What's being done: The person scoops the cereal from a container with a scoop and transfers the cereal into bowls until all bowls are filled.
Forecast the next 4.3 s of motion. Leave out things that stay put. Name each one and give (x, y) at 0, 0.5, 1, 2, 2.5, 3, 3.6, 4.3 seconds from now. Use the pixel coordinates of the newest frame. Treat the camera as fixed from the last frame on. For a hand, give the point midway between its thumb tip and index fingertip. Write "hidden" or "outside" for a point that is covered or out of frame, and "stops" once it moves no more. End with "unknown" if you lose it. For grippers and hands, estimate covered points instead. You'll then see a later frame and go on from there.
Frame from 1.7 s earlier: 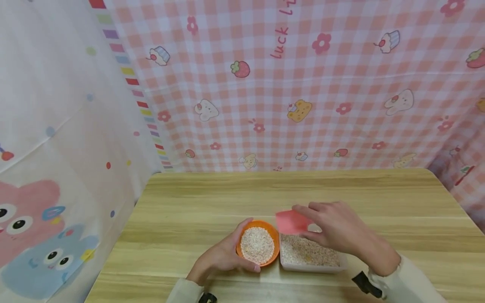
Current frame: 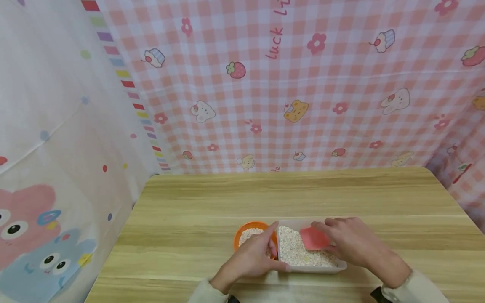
pink plastic scoop: (315, 238) (312, 238) (310, 245) (303, 250) (303, 249) (306, 248) (307, 246) (307, 242)
right hand: (312, 234) (307, 234) (304, 242) (296, 246) (298, 247) (302, 242) (304, 241) (304, 238)

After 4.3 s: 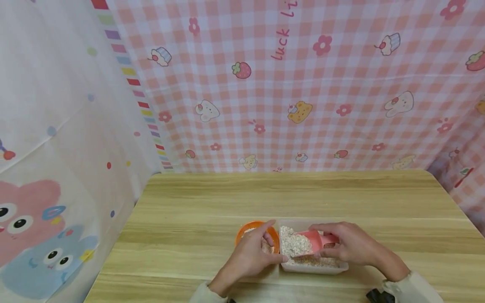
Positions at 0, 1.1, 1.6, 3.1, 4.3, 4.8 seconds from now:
pink plastic scoop: (309, 242) (309, 239) (312, 236) (293, 230) (284, 229) (282, 229)
left hand: (279, 234) (250, 230) (252, 235) stops
right hand: (306, 239) (308, 236) (311, 233) (293, 226) (284, 224) (279, 225)

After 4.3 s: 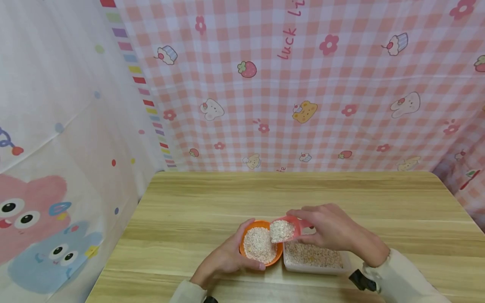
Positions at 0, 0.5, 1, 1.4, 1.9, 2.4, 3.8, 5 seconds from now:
pink plastic scoop: (288, 229) (286, 229) (283, 235) (280, 238) (280, 236) (284, 232) (324, 241) (311, 247)
left hand: (258, 235) (258, 235) (258, 235) (258, 235) (258, 235) (258, 235) (280, 236) (288, 237)
right hand: (288, 224) (283, 224) (281, 232) (278, 234) (278, 233) (284, 229) (322, 238) (308, 245)

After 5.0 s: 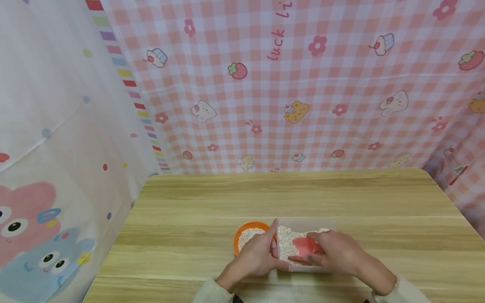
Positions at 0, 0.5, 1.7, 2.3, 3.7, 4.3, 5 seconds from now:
pink plastic scoop: (305, 247) (301, 243) (299, 242) (301, 242) (301, 240) stops
left hand: (282, 237) (282, 238) (282, 237) (282, 237) (267, 230) (250, 229) (252, 237)
right hand: (302, 245) (299, 241) (295, 238) (298, 238) stops

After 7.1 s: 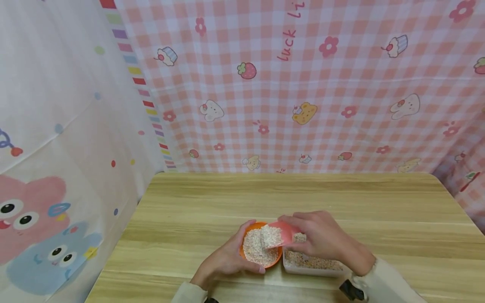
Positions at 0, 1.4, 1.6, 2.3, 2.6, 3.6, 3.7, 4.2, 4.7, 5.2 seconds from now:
pink plastic scoop: (280, 234) (272, 237) (270, 237) (269, 232) (273, 230) (296, 231) (298, 231) (314, 231) (325, 233) (327, 237)
left hand: (258, 237) (258, 237) (258, 237) (258, 237) (258, 238) (258, 237) (258, 237) (259, 237) (264, 228) (278, 237)
right hand: (277, 230) (267, 233) (264, 233) (269, 228) (273, 227) (294, 229) (298, 229) (313, 230) (322, 231) (323, 235)

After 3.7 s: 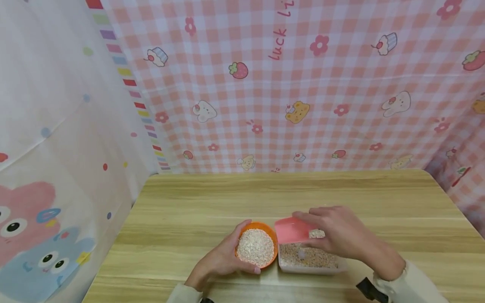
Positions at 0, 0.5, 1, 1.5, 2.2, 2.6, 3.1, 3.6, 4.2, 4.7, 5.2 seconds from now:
pink plastic scoop: (293, 230) (308, 230) (319, 231) (321, 236) (317, 240) (309, 240) (302, 240) (299, 245) stops
left hand: (253, 238) (254, 237) (258, 228) (273, 237) (282, 238) stops
right hand: (292, 228) (307, 229) (316, 230) (318, 234) (312, 239) (304, 237) (297, 237) (296, 242) stops

